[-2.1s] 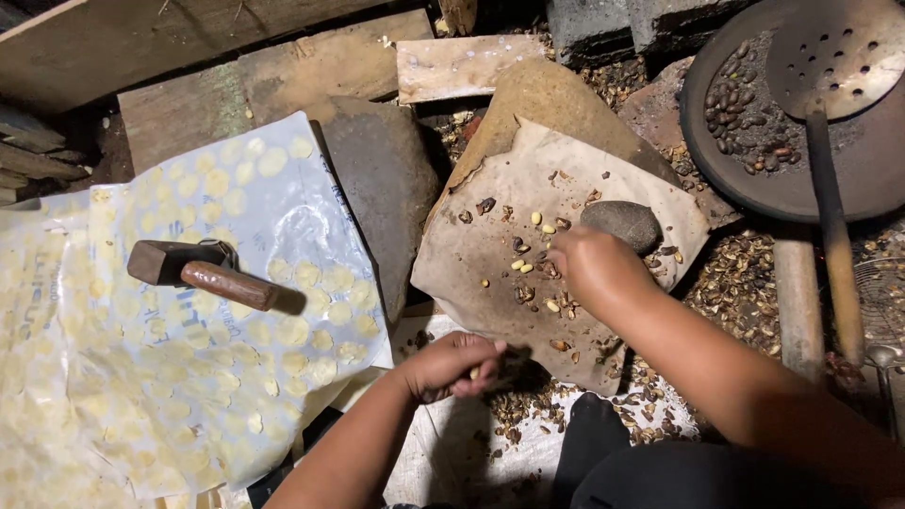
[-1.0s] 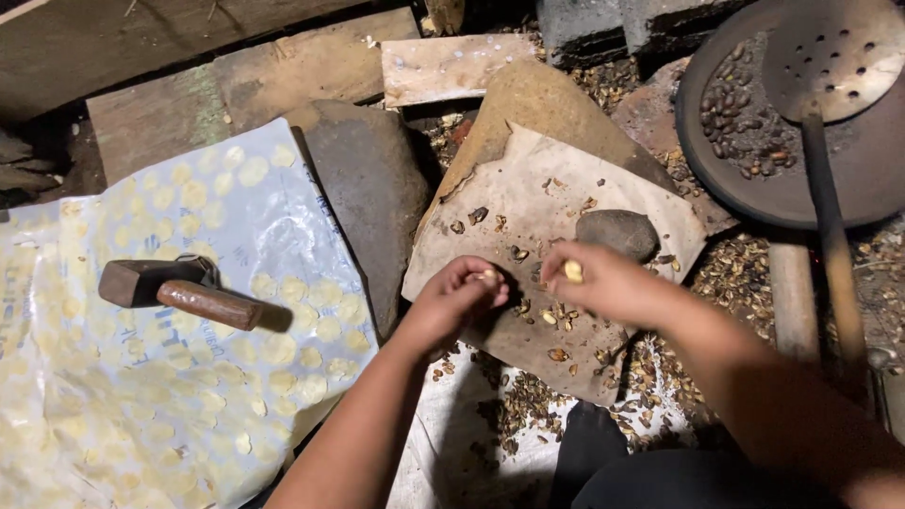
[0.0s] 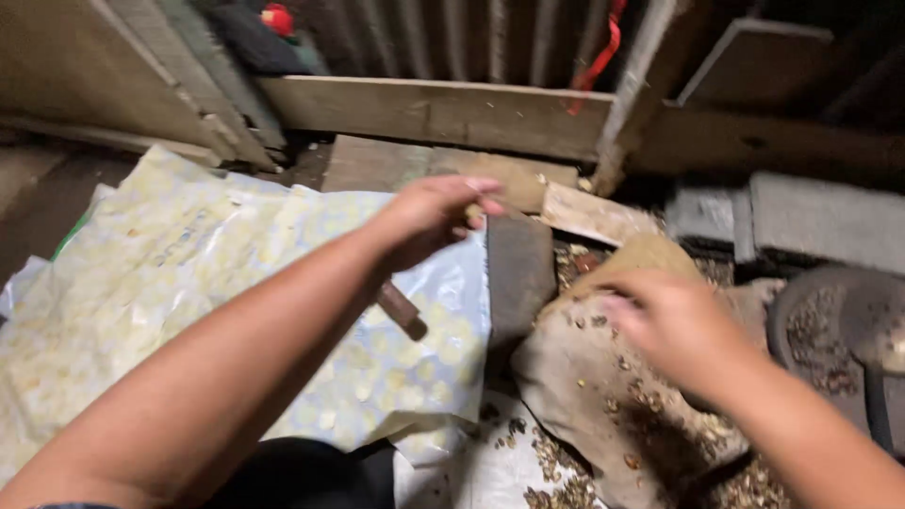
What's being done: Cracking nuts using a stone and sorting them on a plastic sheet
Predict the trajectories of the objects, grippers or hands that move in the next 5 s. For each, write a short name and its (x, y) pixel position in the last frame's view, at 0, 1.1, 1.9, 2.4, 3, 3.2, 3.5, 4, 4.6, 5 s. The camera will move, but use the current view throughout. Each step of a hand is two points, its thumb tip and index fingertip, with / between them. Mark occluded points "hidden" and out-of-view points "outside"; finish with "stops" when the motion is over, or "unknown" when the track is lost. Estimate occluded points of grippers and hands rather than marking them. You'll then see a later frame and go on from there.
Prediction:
hammer with wooden handle: (396, 305) (504, 173) (471, 186) (459, 223) (457, 199) (456, 221) (447, 152) (437, 195) (419, 228) (418, 211)
handful of pale shelled kernels: (474, 215) hidden (359, 242) (359, 242) (359, 242) (359, 242) (359, 242) hidden hidden hidden
left hand: (476, 192)/(496, 195) (466, 241)/(461, 242) (438, 237)/(443, 215) (396, 232)/(385, 210) (386, 228)/(385, 224) (415, 237)/(415, 223) (429, 236)/(423, 201) (388, 251)/(389, 242) (391, 241)/(397, 227) (375, 259)/(372, 249)
right hand: (607, 311)/(600, 291) (491, 221)/(513, 207) (480, 225)/(498, 208) (464, 260)/(488, 247) (474, 233)/(491, 226) (465, 252)/(482, 246) (455, 204)/(463, 189) (450, 234)/(468, 223) (423, 268)/(442, 266) (431, 252)/(452, 238)

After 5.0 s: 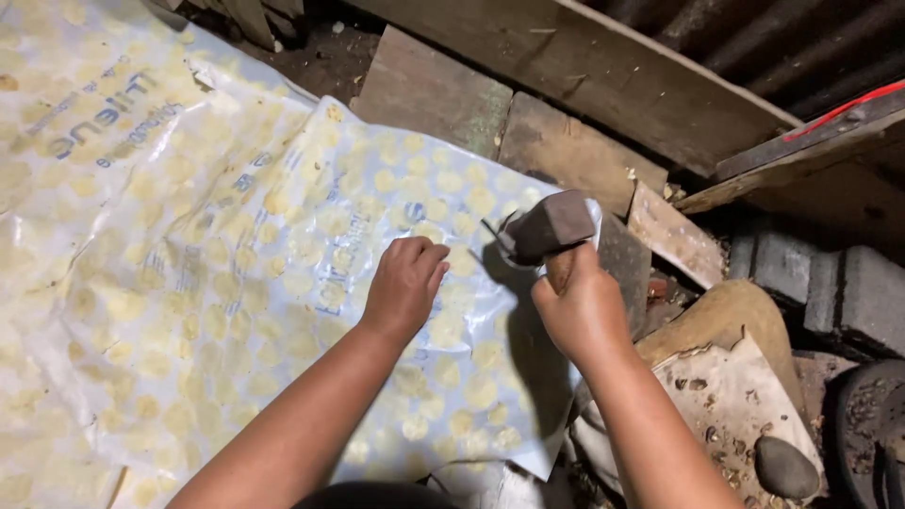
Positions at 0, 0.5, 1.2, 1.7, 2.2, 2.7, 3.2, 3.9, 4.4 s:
hammer with wooden handle: (550, 232) (529, 273) (518, 287) (527, 302) (662, 303) (555, 286) (628, 269) (546, 279) (594, 292)
handful of pale shelled kernels: hidden (441, 258) (436, 264) (426, 259) (417, 254) hidden hidden hidden hidden
left hand: (447, 263)/(447, 248) (444, 267)/(441, 256) (437, 275)/(432, 254) (433, 261)/(433, 253) (509, 298)/(508, 292) (439, 267)/(442, 258) (517, 279)/(525, 264) (438, 268)/(448, 254) (507, 272)/(513, 243)
right hand: (542, 284)/(568, 269) (527, 313)/(549, 304) (522, 335)/(545, 316) (532, 355)/(553, 344) (623, 357)/(632, 352) (550, 339)/(575, 323) (583, 320)/(617, 316) (547, 318)/(572, 310) (560, 326)/(584, 322)

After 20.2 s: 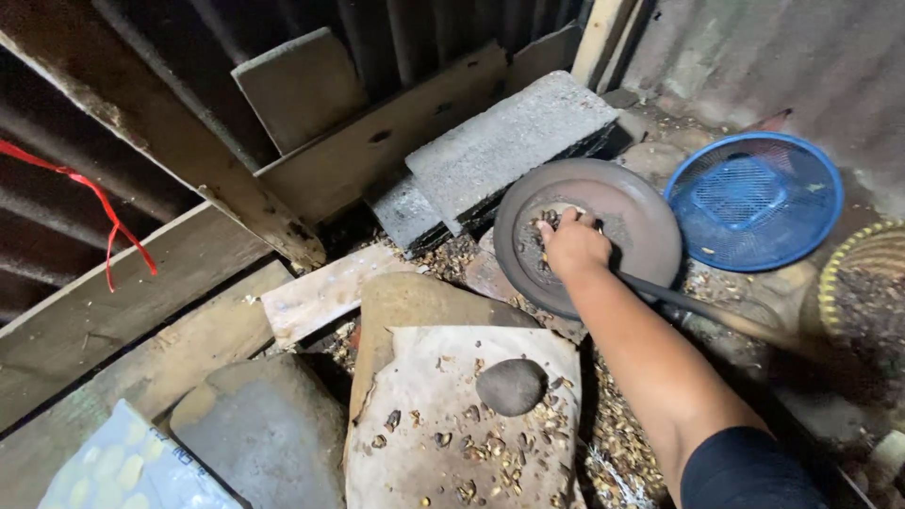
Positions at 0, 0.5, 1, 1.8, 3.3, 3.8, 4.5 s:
rounded gray stone: (511, 386) (511, 386) (511, 386) (433, 455) (524, 365) (496, 381) (446, 411)
handful of dark roasted nuts: (549, 221) (530, 226) (579, 231) hidden hidden (441, 409) (428, 407)
right hand: (543, 223)/(571, 222) (529, 236)/(546, 231) (578, 204)/(566, 204) (449, 474)/(422, 436) (521, 369)/(522, 341) (500, 394)/(496, 357) (464, 413)/(441, 388)

